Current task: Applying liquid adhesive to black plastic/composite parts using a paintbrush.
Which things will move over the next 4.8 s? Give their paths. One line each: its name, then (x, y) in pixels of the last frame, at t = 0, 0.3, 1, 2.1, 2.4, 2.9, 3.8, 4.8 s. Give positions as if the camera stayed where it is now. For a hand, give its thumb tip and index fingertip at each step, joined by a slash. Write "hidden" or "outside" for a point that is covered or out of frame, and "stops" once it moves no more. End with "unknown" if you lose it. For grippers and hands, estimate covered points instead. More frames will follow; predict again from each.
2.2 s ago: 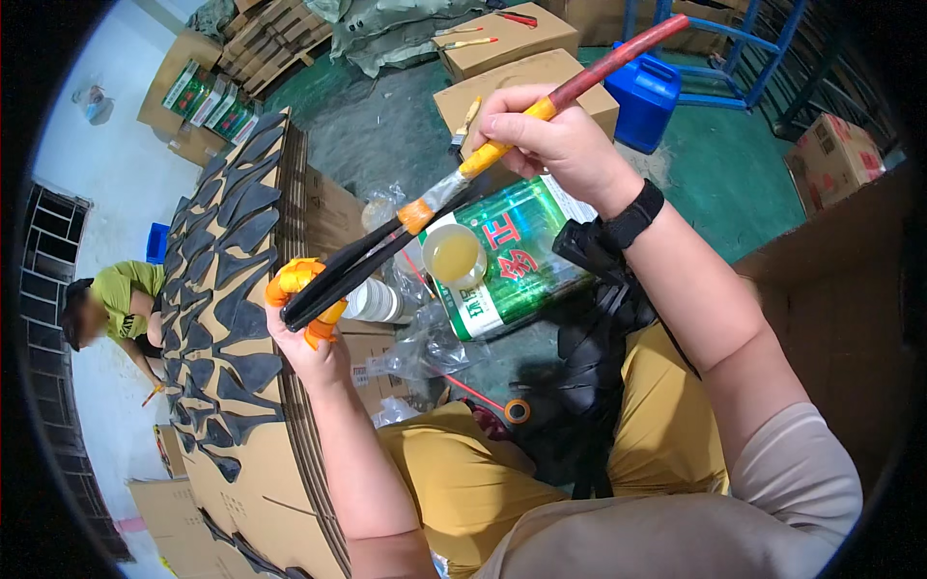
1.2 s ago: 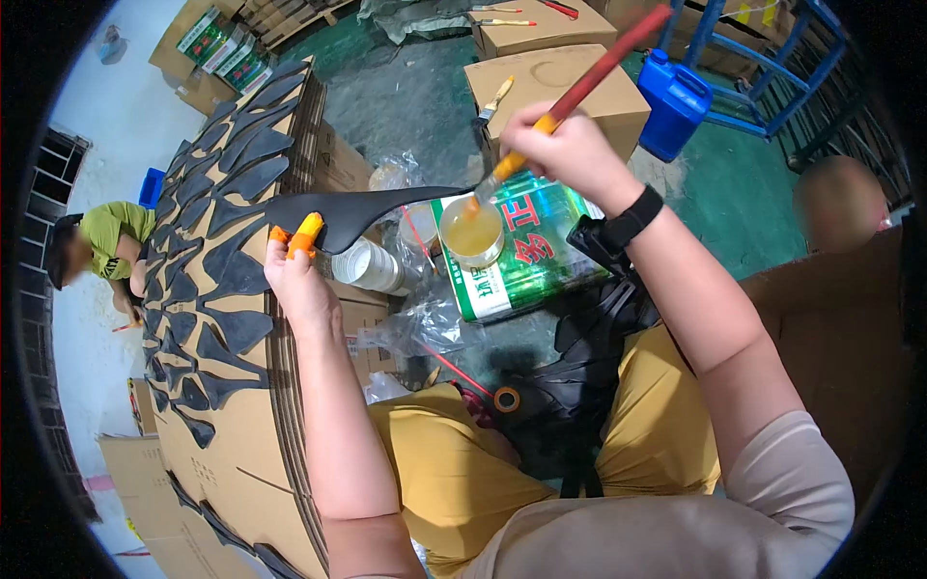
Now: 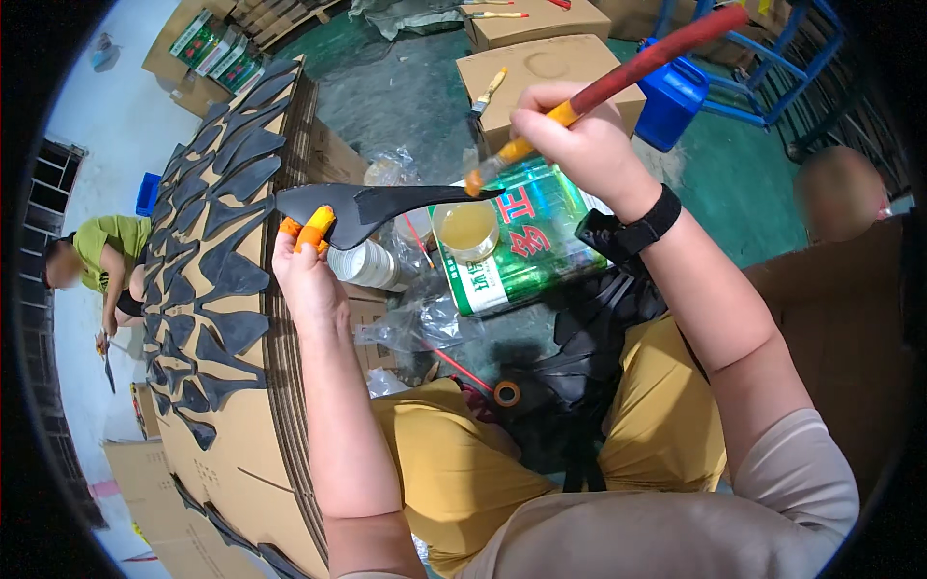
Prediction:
red and yellow long-handled paintbrush: (584, 103) (561, 129) (609, 100) (603, 100) (606, 94) (493, 129) (558, 77) (533, 105)
black two-winged plastic part: (365, 207) (374, 211) (342, 220) (335, 263) (332, 260) (335, 262) (412, 272) (409, 283)
left hand: (316, 224)/(310, 201) (320, 227)/(314, 199) (278, 244)/(276, 221) (240, 331)/(221, 260) (226, 322)/(219, 271) (312, 313)/(291, 306) (391, 346)/(401, 334) (387, 340)/(392, 334)
right hand: (511, 128)/(520, 136) (475, 154)/(487, 162) (549, 108)/(551, 128) (564, 95)/(559, 121) (553, 105)/(554, 125) (460, 188)/(472, 179) (517, 87)/(514, 108) (490, 131)/(485, 155)

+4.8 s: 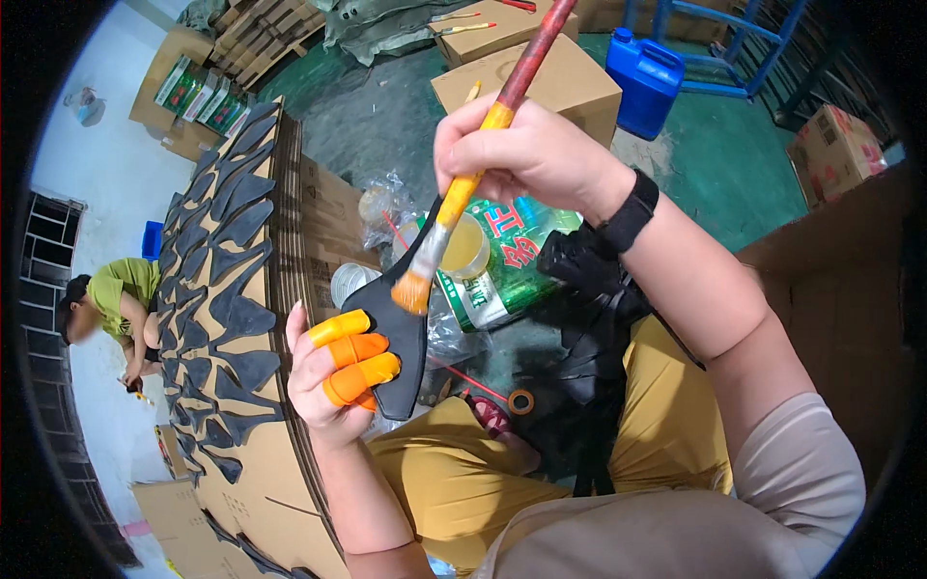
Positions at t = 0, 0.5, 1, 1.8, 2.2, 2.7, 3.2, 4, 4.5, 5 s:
red and yellow long-handled paintbrush: (494, 124) (577, 69) (577, 79) (540, 195) (588, 155) (671, 156) (588, 203) (593, 218) (668, 162) (663, 244)
black two-winged plastic part: (401, 311) (381, 292) (402, 295) (452, 148) (494, 138) (590, 173) (544, 232) (555, 224) stops
left hand: (386, 367)/(389, 360) (361, 356)/(340, 354) (376, 353)/(358, 352) (425, 220)/(381, 193) (478, 208)/(433, 169) (518, 283)/(527, 237) (490, 293)/(505, 262) (532, 277)/(537, 267) (530, 281)/(536, 267) (528, 280)/(542, 261)
right hand: (453, 158)/(455, 181) (535, 78)/(534, 92) (535, 93)/(532, 109) (512, 171)/(535, 163) (527, 166)/(560, 163) (636, 174)/(649, 157) (580, 215)/(592, 193) (596, 209)/(595, 193) (625, 152)/(623, 163) (634, 248)/(628, 243)

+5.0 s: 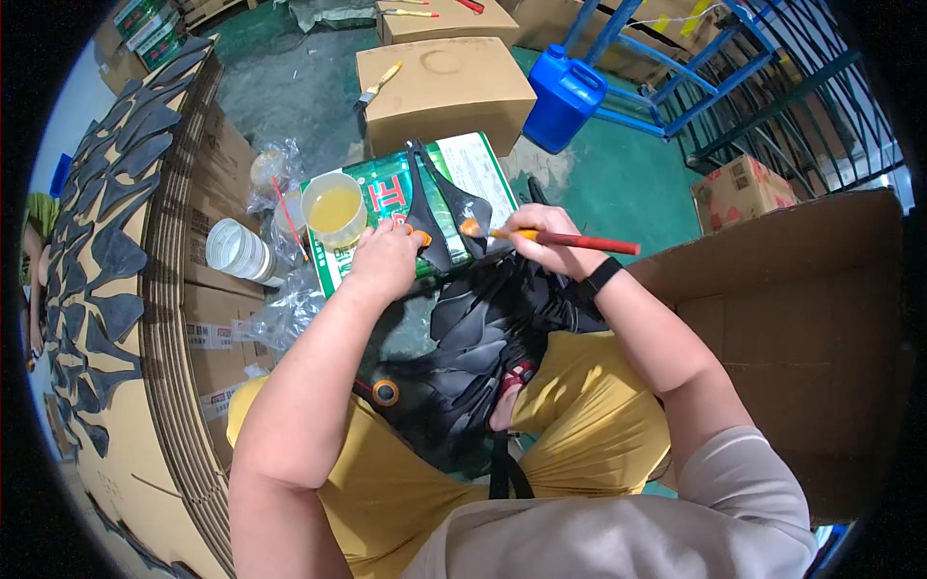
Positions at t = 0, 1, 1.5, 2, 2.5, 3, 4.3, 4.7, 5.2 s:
red and yellow long-handled paintbrush: (547, 237) (563, 246) (568, 211) (557, 214) (564, 202) (566, 173) (526, 205) (509, 204) (493, 220)
left hand: (402, 258)/(420, 242) (397, 259)/(417, 243) (398, 257)/(416, 242) (398, 258)/(416, 242) (400, 256)/(417, 243) (397, 263)/(413, 246) (415, 376)/(423, 366) (422, 377)/(428, 368) (413, 379)/(422, 367)
right hand: (516, 237)/(511, 232) (526, 256)/(524, 257) (528, 220)/(522, 220) (527, 218)/(520, 214) (529, 211)/(529, 210) (533, 187)/(530, 193) (490, 217)/(494, 229) (469, 207)/(467, 217) (449, 224)/(462, 228)

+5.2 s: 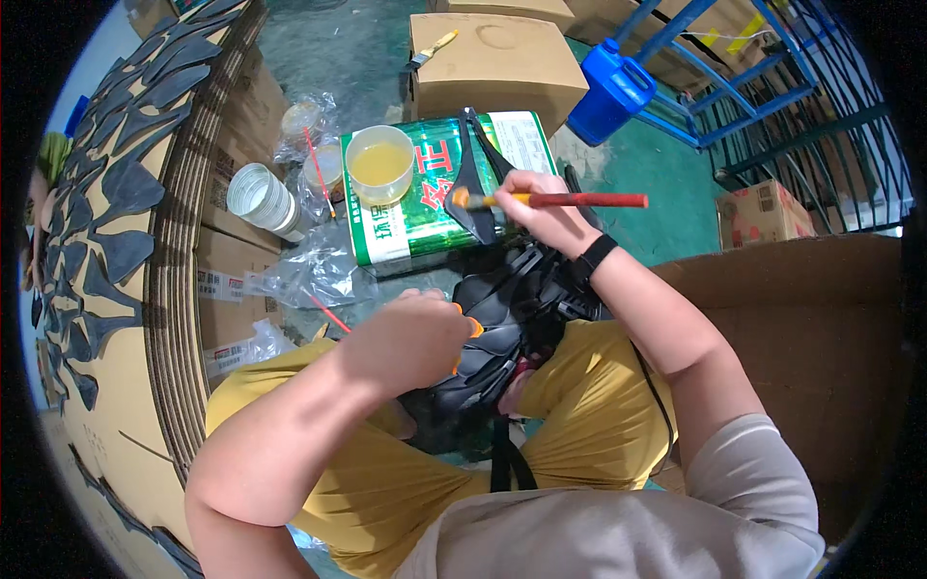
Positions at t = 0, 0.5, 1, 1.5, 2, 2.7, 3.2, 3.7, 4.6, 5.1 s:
red and yellow long-handled paintbrush: (543, 200) (526, 197) (552, 190) (572, 223) (561, 195) (699, 123) (675, 82) (662, 67) (641, 45) (629, 60)
black two-winged plastic part: (485, 175) (485, 175) (485, 175) (485, 175) (485, 175) (466, 193) (504, 184) (245, 168) (107, 481) (117, 472)
left hand: (445, 352)/(454, 341) (436, 352)/(447, 344) (438, 356)/(451, 346) (447, 346)/(461, 332) (426, 271)/(430, 245) (459, 119)/(446, 107) (505, 101)/(490, 88) (105, 54)/(132, 18) unknown
right hand: (499, 197)/(509, 203) (483, 207)/(491, 212) (510, 194)/(514, 200) (533, 239)/(535, 239) (516, 198)/(517, 201) (704, 106)/(684, 105) (715, 98)/(698, 96) unknown

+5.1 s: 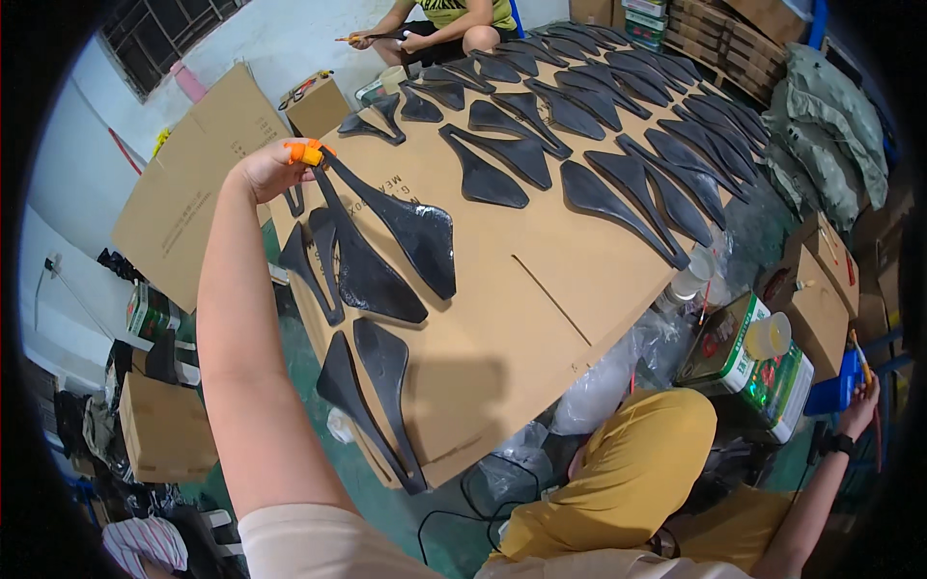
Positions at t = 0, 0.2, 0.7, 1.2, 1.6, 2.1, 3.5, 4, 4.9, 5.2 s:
red and yellow long-handled paintbrush: (866, 373) (868, 383) (869, 375) (868, 367) (868, 375) (866, 397) (860, 406) (859, 409) (870, 452) hidden
black two-winged plastic part: (384, 243) (380, 242) (380, 254) (393, 262) (391, 259) (378, 252) (372, 244) (373, 247) hidden hidden
black two-winged plastic part: hidden hidden hidden hidden hidden hidden hidden hidden (721, 473) (686, 473)
left hand: (309, 148)/(326, 148) (321, 154)/(331, 156) (325, 169)/(335, 170) (333, 196)/(340, 196) (343, 199)/(344, 195) (336, 201)/(335, 189) (338, 192)/(333, 179) (329, 172)/(324, 165) (747, 385)/(731, 386) (677, 454)/(664, 446)
right hand: (873, 381)/(872, 369) (875, 391)/(876, 379) (879, 388)/(881, 374) (879, 375)/(877, 364) (876, 384)/(876, 371) (874, 403)/(873, 392) (870, 411)/(868, 402) (868, 414)/(867, 405) (882, 412)/(878, 393) unknown

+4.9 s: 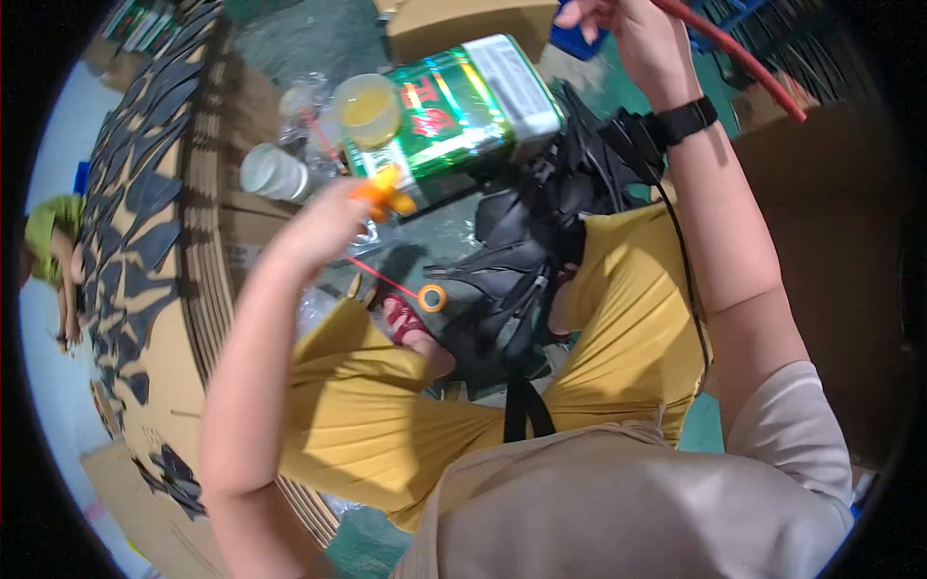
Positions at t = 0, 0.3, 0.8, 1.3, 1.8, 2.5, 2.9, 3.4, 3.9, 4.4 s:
red and yellow long-handled paintbrush: (688, 17) (768, 83) (768, 83) (676, 60) (521, 151) (554, 188) (604, 129) (604, 113) (555, 142) (590, 130)
black two-winged plastic part: (495, 266) (514, 259) (530, 200) (539, 203) (478, 129) (521, 147) (522, 49) (513, 6) (437, 63) (473, 74)
left hand: (381, 193)/(386, 202) (490, 253)/(476, 257) (512, 235)/(501, 223) (460, 202)/(447, 197) (283, 161)/(306, 150) (369, 145)/(366, 115) (348, 129)/(358, 83) (256, 192)/(370, 37) (396, 141)/(365, 53) (350, 93)/(362, 53)
right hand: outside outside outside (618, 5)/(594, 12) (485, 211)/(465, 141) (483, 184)/(480, 136) (522, 112)/(493, 73) (527, 88)/(504, 47) (483, 134)/(501, 122) (507, 98)/(517, 49)

